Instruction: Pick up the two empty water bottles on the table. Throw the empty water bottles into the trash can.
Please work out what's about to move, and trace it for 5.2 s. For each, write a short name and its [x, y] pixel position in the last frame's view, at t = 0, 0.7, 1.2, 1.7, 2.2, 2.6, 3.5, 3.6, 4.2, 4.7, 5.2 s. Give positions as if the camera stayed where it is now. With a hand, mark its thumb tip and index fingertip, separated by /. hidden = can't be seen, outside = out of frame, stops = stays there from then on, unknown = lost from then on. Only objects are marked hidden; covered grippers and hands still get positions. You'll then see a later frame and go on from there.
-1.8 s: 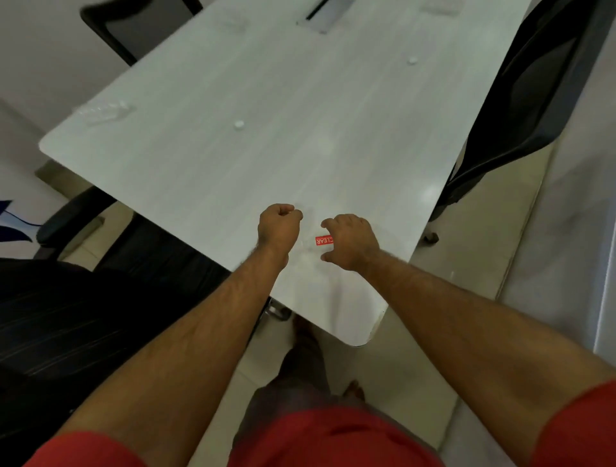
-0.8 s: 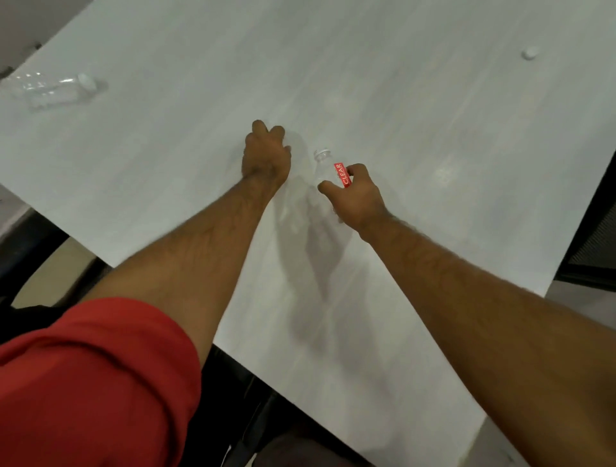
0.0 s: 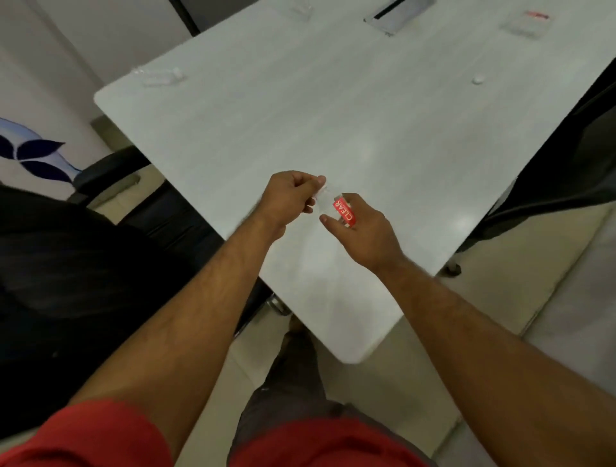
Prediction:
clear plastic bottle with red label: [338, 209] outside outside outside outside outside [25, 64] [52, 68] [106, 88] outside outside
white bottle cap: [319, 183] outside outside outside outside outside [58, 51] [86, 58] [140, 86] [23, 66] outside
clear plastic bottle with red label: [160, 76] [160, 76] [160, 76] [160, 76] [160, 76] [160, 76] [160, 76] [160, 76] [154, 75] outside outside
left hand: [320, 180]/[320, 191] outside outside outside outside outside [33, 35]/[46, 40] [68, 39]/[84, 42] [131, 71]/[148, 70] outside outside
right hand: [324, 216]/[337, 204] outside outside outside outside outside [21, 48]/[39, 66] [49, 55]/[63, 68] [100, 76]/[118, 93] outside outside

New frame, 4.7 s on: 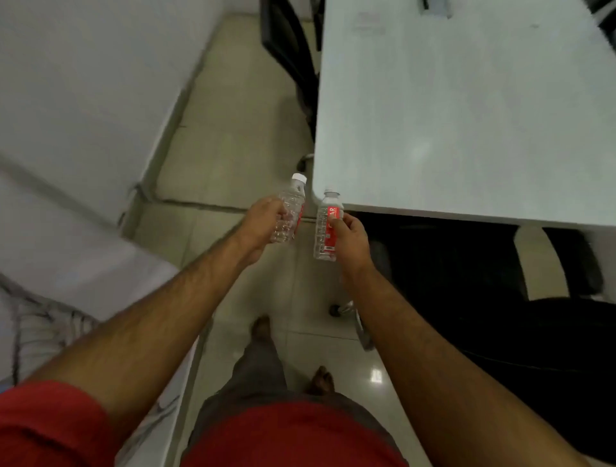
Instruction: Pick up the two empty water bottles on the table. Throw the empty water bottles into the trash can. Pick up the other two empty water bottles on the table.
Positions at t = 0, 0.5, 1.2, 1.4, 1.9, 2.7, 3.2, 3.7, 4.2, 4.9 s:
clear plastic bottle with red label: [328, 226] outside outside outside outside outside outside hidden hidden hidden
white bottle cap: [332, 192] [125, 395] outside outside outside outside outside hidden hidden hidden
clear plastic bottle with red label: [290, 209] outside outside outside outside outside outside hidden hidden hidden
left hand: [283, 216]/[294, 214] outside outside outside outside outside outside [103, 399]/[103, 368] [259, 102]/[261, 90] outside
right hand: [326, 221]/[328, 221] outside/[137, 465] outside outside outside outside outside [212, 339]/[208, 346] [317, 110]/[313, 111] outside/[334, 3]

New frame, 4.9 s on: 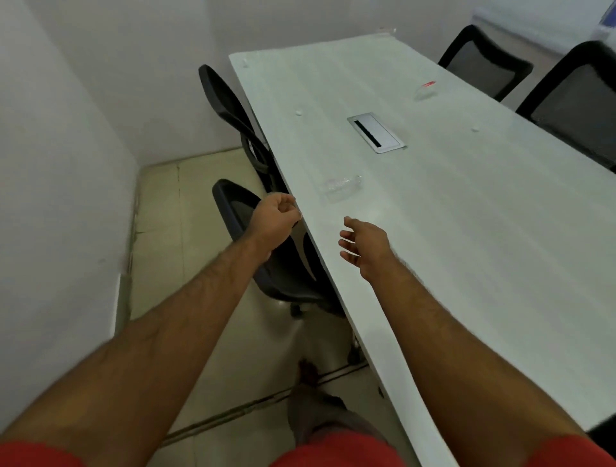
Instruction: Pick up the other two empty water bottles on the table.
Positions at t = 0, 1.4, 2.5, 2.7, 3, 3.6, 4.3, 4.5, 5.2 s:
clear plastic bottle with red label: [341, 186] [297, 120] [272, 75] [248, 53] [228, 34] [241, 30] [245, 47] [245, 53] [238, 38]
white bottle cap: [298, 113] hidden [266, 47] [243, 26] [226, 13] [239, 9] [239, 17] [238, 19] outside
clear plastic bottle with red label: [242, 61] [242, 61] [242, 61] [242, 61] [242, 61] [242, 61] [242, 61] [250, 54] [239, 26]
left hand: [297, 211]/[295, 202] [274, 89]/[280, 88] [269, 50]/[272, 54] [248, 29]/[250, 30] [231, 14]/[233, 18] [243, 12]/[245, 15] [244, 43]/[252, 40] [245, 55]/[255, 53] [241, 19]/[247, 26]
right hand: [345, 220]/[344, 224] [291, 109]/[302, 117] [268, 64]/[272, 68] [245, 42]/[251, 45] [222, 21]/[234, 26] [240, 16]/[245, 26] [245, 35]/[243, 44] [243, 42]/[243, 48] [228, 22]/[237, 31]

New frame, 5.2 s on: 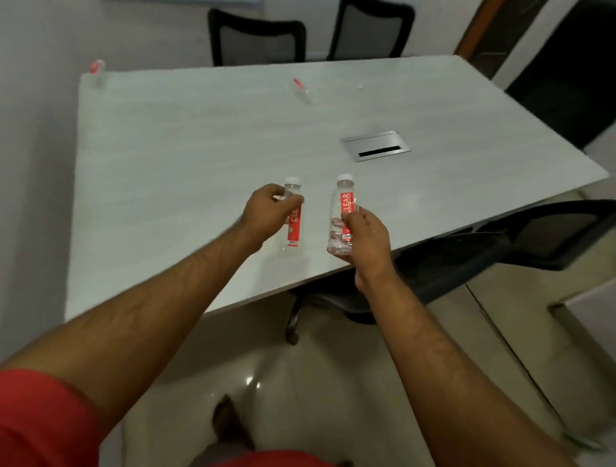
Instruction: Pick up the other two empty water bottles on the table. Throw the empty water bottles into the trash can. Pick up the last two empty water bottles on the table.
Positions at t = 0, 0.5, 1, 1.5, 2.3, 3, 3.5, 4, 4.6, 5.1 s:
clear plastic bottle with red label: [343, 217] outside outside outside outside outside outside outside outside hidden
white bottle cap: [346, 178] outside outside outside outside outside outside outside outside hidden
clear plastic bottle with red label: [291, 214] [575, 227] outside outside outside outside outside outside outside hidden
left hand: [301, 197]/[294, 198] outside/[588, 214] outside outside outside outside outside outside outside outside
right hand: [346, 214]/[345, 210] outside outside outside outside outside outside outside outside outside

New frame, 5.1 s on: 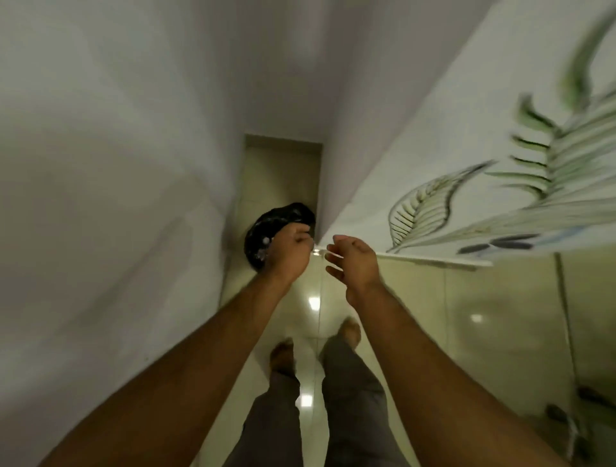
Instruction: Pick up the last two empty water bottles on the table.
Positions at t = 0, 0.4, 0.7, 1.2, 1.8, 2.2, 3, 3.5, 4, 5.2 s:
left hand: [313, 240]/[315, 231] outside outside unknown
right hand: [341, 246]/[337, 242] outside unknown

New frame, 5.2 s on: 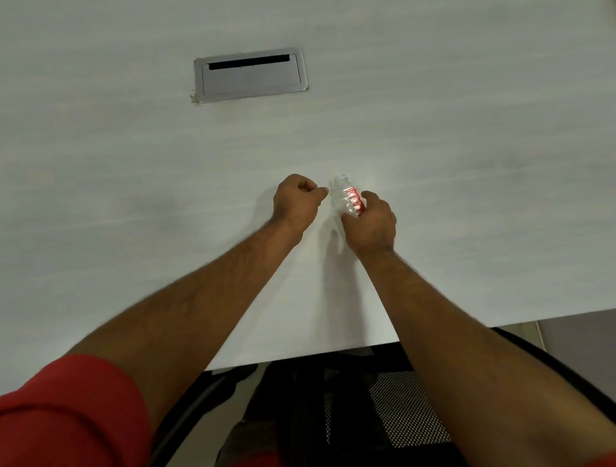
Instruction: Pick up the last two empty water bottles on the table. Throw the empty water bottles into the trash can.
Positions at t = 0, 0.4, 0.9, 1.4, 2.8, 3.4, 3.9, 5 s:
clear plastic bottle with red label: [348, 199] [367, 212] [494, 276] outside outside outside outside outside
white bottle cap: [324, 192] [349, 178] [500, 232] outside outside outside outside outside
clear plastic bottle with red label: [615, 60] [615, 60] [615, 60] [615, 60] [615, 60] outside outside [117, 288]
left hand: [324, 189]/[314, 188] [351, 179]/[353, 173] [517, 222]/[495, 222] outside outside outside outside outside
right hand: [345, 213]/[355, 205] [356, 234]/[382, 213] [467, 287]/[525, 265] outside outside outside outside outside

